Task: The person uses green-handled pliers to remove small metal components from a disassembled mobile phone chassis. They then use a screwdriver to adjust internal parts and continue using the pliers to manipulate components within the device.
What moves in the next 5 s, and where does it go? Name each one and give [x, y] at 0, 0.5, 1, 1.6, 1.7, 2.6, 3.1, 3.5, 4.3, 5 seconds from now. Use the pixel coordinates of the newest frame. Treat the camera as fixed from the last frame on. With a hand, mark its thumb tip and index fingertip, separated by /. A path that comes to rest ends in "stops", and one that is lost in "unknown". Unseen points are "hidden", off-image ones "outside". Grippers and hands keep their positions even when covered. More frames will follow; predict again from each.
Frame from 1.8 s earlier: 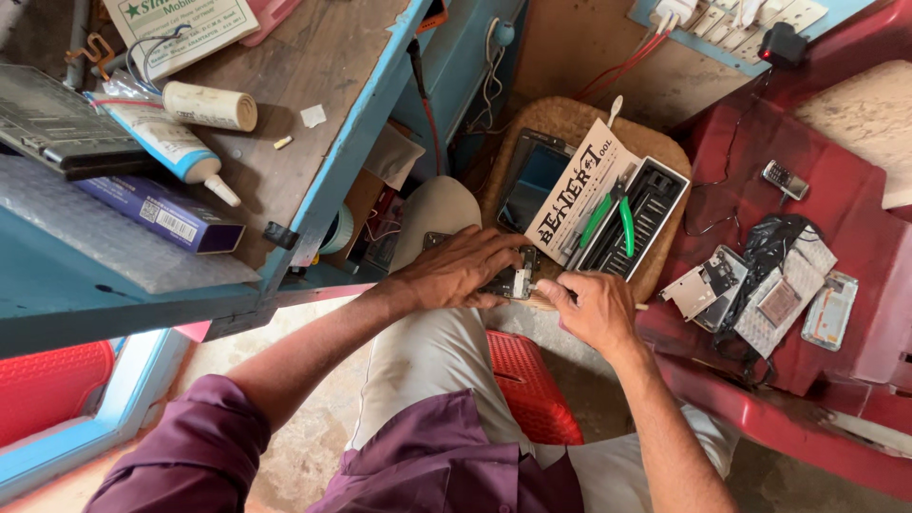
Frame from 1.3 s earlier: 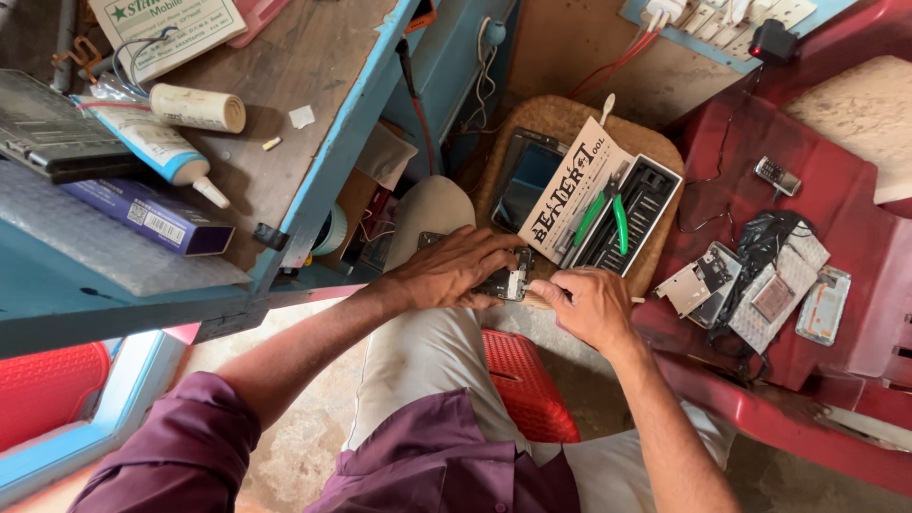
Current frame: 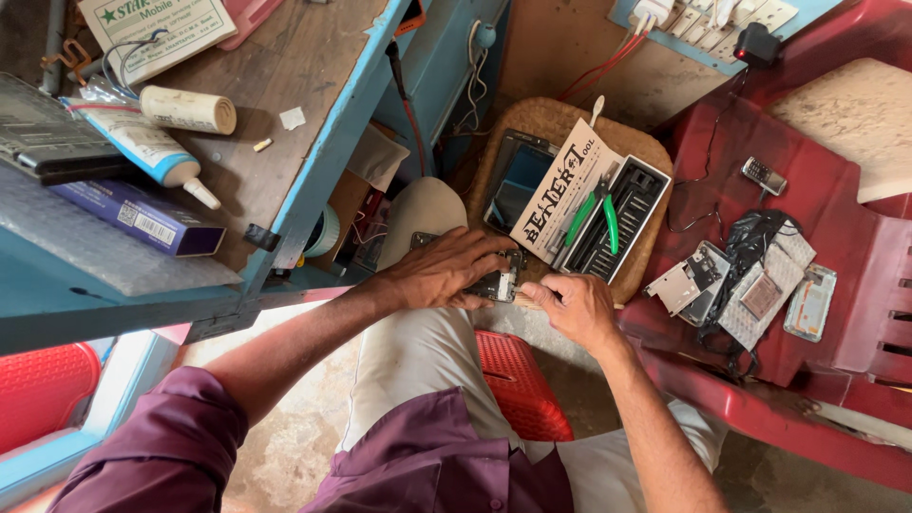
right hand: [523, 287]/[544, 295] [523, 289]/[544, 295] [523, 290]/[549, 299] [524, 288]/[543, 297] [529, 287]/[547, 292] [523, 297]/[548, 314] [525, 298]/[537, 313] [520, 299]/[537, 315] [523, 297]/[543, 312] [526, 305]/[535, 309]

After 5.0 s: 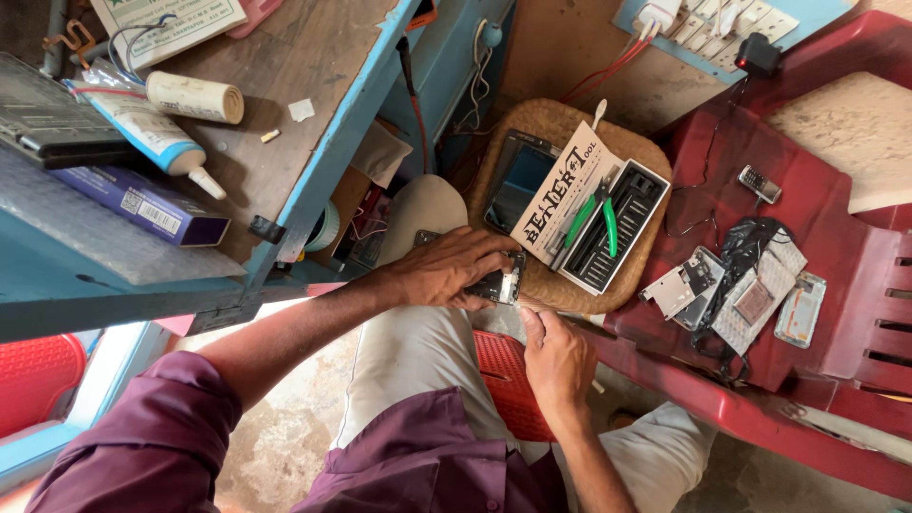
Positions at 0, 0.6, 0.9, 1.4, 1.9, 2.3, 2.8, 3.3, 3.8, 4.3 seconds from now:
thin metal screwdriver: [561, 316] [560, 312] [559, 317] [555, 317] [554, 317] [554, 316] [555, 318] [557, 321] [555, 320] [486, 342]
left hand: [485, 312]/[507, 268] [484, 313]/[507, 269] [488, 314]/[506, 270] [488, 316]/[504, 273] [484, 316]/[506, 272] [485, 314]/[504, 270] [485, 314]/[505, 271] [485, 316]/[508, 270] [488, 312]/[517, 259] [489, 316]/[521, 251]
right hand: [526, 310]/[534, 314] [526, 304]/[528, 316] [525, 307]/[532, 312] [527, 304]/[538, 312] [528, 307]/[535, 313] [530, 304]/[538, 308] [531, 312]/[541, 316] [526, 312]/[534, 321] [523, 311]/[531, 319] [496, 344]/[492, 357]

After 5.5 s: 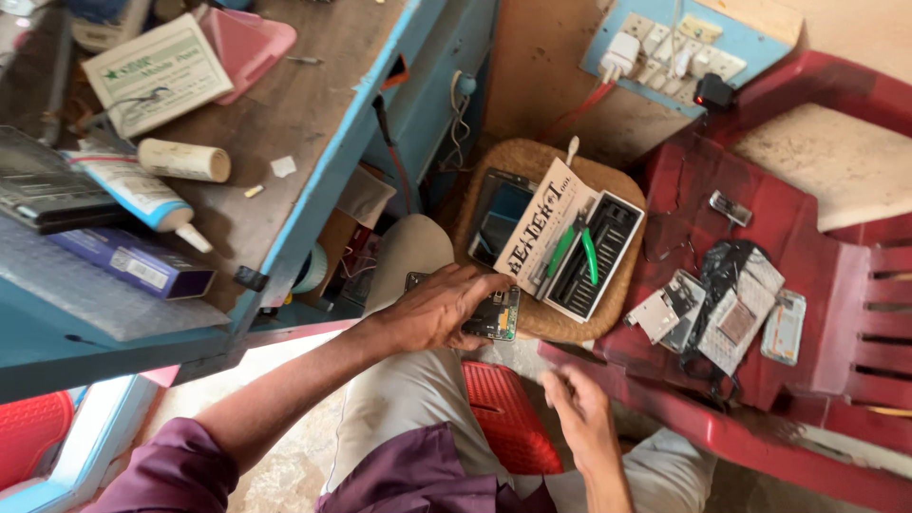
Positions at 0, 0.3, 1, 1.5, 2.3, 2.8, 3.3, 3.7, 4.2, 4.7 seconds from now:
disassembled phone chassis: [476, 306] [490, 318] [498, 354] [506, 379] [507, 372] [467, 331] [467, 331] [473, 317] [538, 314] [542, 321]
green-handled pliers: [576, 245] [576, 245] [576, 245] [576, 245] [576, 245] [576, 245] [571, 238] [580, 240] [541, 344] [528, 341]
thin metal screwdriver: [554, 350] [580, 343] [653, 343] [653, 331] [640, 318] [596, 252] stops
left hand: [482, 349]/[510, 278] [506, 362]/[532, 286] [516, 337]/[531, 297] [517, 339]/[513, 310] [512, 339]/[510, 312] [456, 294]/[463, 275] [449, 297]/[458, 283] [445, 288]/[455, 274] [488, 303]/[493, 295] [486, 314]/[493, 301]
right hand: [546, 377]/[540, 382] [532, 348]/[530, 336] [557, 340]/[550, 326] [560, 336]/[548, 325] [557, 333]/[547, 322] [548, 273]/[551, 250] [559, 249]/[583, 233] [573, 235]/[576, 240] [533, 348]/[507, 322] [524, 343]/[494, 327]

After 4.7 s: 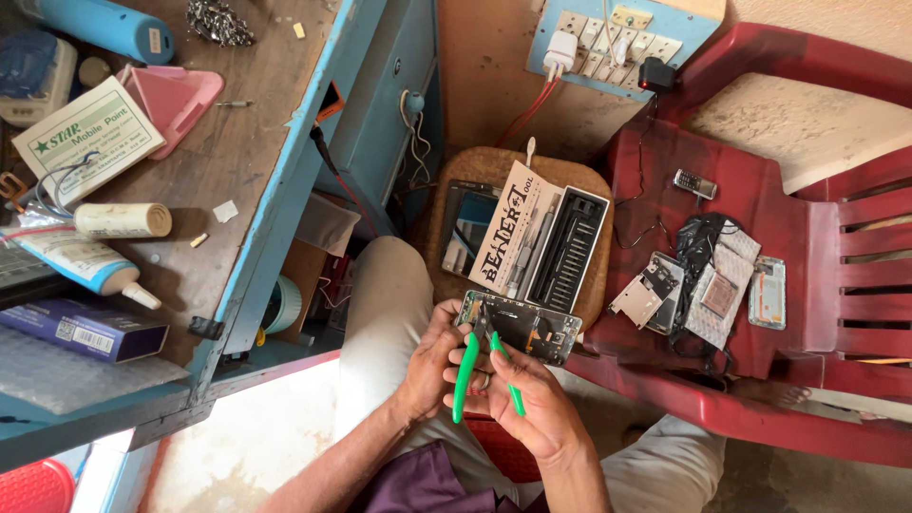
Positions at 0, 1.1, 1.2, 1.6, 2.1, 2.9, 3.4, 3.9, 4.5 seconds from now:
disassembled phone chassis: [519, 326] [513, 321] [512, 321] [513, 323] [513, 323] [514, 336] [513, 346] [506, 314] [509, 317]
left hand: [463, 327]/[468, 313] [469, 341]/[472, 300] [468, 343]/[471, 302] [468, 345]/[471, 304] [470, 345]/[472, 305] [472, 351]/[467, 294] [470, 355]/[477, 300] [468, 349]/[464, 295] [469, 351]/[466, 295]
right hand: [501, 352]/[470, 340] [483, 368]/[509, 323] [480, 369]/[507, 323] [477, 369]/[505, 323] [480, 366]/[506, 324] [499, 371]/[508, 323] [506, 375]/[517, 323] [474, 383]/[501, 332] [476, 374]/[499, 327]

